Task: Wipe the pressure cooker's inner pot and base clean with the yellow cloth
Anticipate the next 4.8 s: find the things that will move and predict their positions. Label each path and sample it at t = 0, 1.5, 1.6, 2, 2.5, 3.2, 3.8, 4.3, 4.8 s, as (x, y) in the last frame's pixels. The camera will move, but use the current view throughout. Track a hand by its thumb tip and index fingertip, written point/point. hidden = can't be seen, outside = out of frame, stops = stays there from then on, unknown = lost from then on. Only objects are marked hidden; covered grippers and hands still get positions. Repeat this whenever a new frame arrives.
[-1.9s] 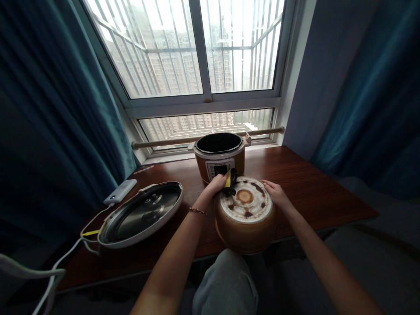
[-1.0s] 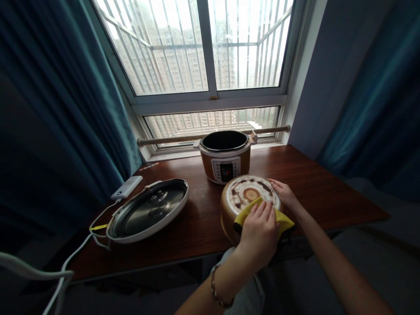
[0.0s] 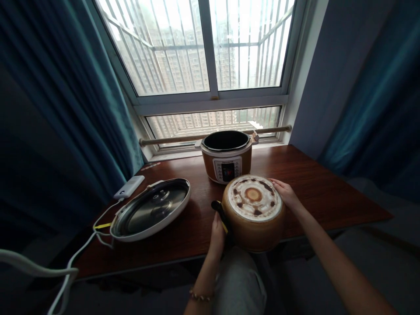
golden inner pot with black lining: (253, 213) (254, 210) (254, 209) (254, 210) (254, 210) (238, 209) (240, 221) (248, 209) (246, 214)
yellow cloth: hidden (286, 212) (286, 202) (258, 176) (272, 180) (277, 194) (283, 214) (264, 214) (261, 225)
right hand: (271, 182)/(267, 180) (289, 213)/(288, 202) (289, 199)/(280, 195) (255, 176)/(252, 171) (268, 187)/(264, 189) unknown

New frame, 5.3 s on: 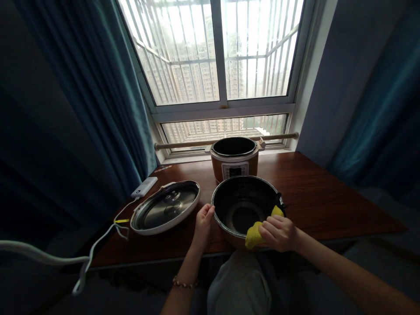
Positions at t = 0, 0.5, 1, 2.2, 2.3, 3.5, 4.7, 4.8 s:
golden inner pot with black lining: (247, 213) (243, 213) (241, 211) (238, 209) (238, 210) (239, 209) stops
yellow cloth: (263, 228) (265, 231) (263, 225) (261, 223) (261, 223) (258, 186) (233, 230) (235, 229)
left hand: (215, 206)/(215, 213) (212, 216)/(213, 222) (212, 212)/(213, 218) (211, 215)/(212, 224) (211, 217)/(209, 224) (244, 238)/(239, 238) (241, 244)/(242, 222) (247, 242)/(248, 222)
right hand: (256, 244)/(260, 233) (262, 244)/(262, 236) (261, 235)/(260, 230) (259, 235)/(259, 227) (260, 242)/(258, 226) (257, 187)/(256, 190) (254, 223)/(246, 212) (270, 210)/(269, 200)

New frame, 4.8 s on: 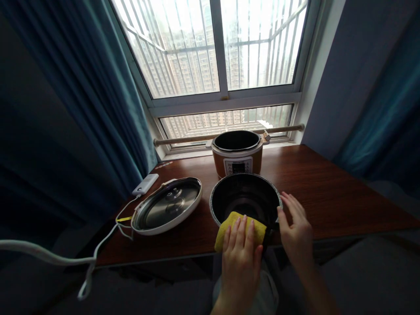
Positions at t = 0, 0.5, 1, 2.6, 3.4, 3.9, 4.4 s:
golden inner pot with black lining: (245, 207) (246, 209) (246, 209) (340, 194) (328, 195) stops
yellow cloth: (241, 231) (214, 206) (227, 174) (306, 201) (299, 204) (266, 198) (242, 206)
left hand: (255, 245)/(255, 224) (214, 214)/(219, 207) (229, 179)/(231, 180) (308, 198)/(300, 199) (301, 200)/(293, 202) (257, 194)/(256, 193) (234, 201)/(243, 196)
right hand: (279, 210)/(277, 198) (279, 206)/(277, 199) (280, 207)/(276, 198) (377, 192)/(372, 186) (360, 190)/(354, 183) (370, 184)/(365, 184) (249, 228)/(244, 199)

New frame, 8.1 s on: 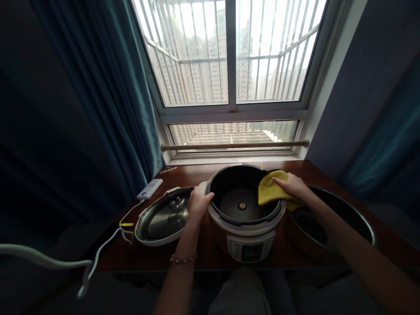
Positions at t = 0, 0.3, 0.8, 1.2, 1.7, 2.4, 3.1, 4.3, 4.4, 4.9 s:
yellow cloth: (274, 188) (277, 188) (283, 187) (285, 188) (253, 223) (270, 203) (267, 153) (244, 162) (235, 162) (256, 176)
right hand: (273, 179)/(281, 180) (279, 179)/(279, 181) (285, 175)/(284, 172) (286, 185)/(283, 184) (241, 233)/(232, 222) (264, 202)/(270, 209) (264, 147)/(263, 148) (248, 161)/(250, 163) (241, 161)/(244, 162) (263, 175)/(262, 177)

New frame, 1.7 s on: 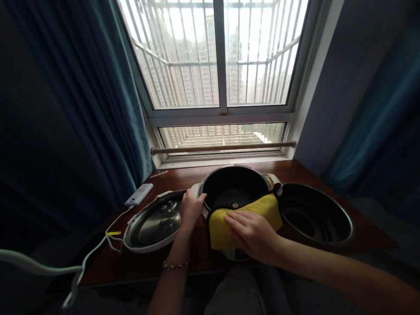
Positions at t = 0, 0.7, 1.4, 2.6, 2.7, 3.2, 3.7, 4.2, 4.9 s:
yellow cloth: (244, 220) (260, 202) (257, 154) (235, 163) (227, 164) (247, 176) (255, 205) (239, 223) (228, 233)
left hand: (203, 192)/(198, 193) (204, 193)/(198, 193) (203, 193)/(197, 192) (202, 193)/(196, 193) (202, 193)/(196, 193) (203, 193)/(197, 193) (203, 193)/(197, 193) (203, 193)/(197, 193) (214, 204)/(207, 188)
right hand: (233, 231)/(224, 221) (255, 201)/(261, 207) (254, 148)/(253, 150) (239, 162)/(242, 164) (232, 162)/(236, 163) (254, 175)/(253, 177) (261, 199)/(265, 208) (230, 229)/(223, 223) (202, 207)/(199, 207)

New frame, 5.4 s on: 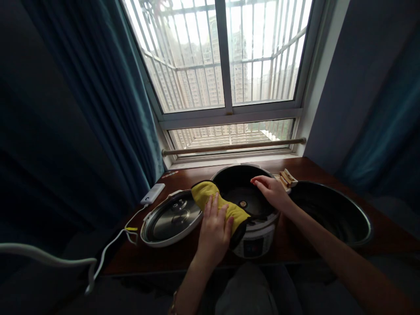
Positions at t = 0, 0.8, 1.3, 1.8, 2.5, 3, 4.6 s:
yellow cloth: (220, 208) (218, 182) (239, 170) (219, 183) (240, 173) (232, 174) hidden
left hand: (231, 216)/(230, 206) (219, 179)/(218, 177) (240, 168)/(237, 165) (223, 180)/(220, 177) (240, 178)/(241, 182) (232, 179)/(233, 184) unknown
right hand: (255, 182)/(250, 182) (265, 203)/(260, 207) stops

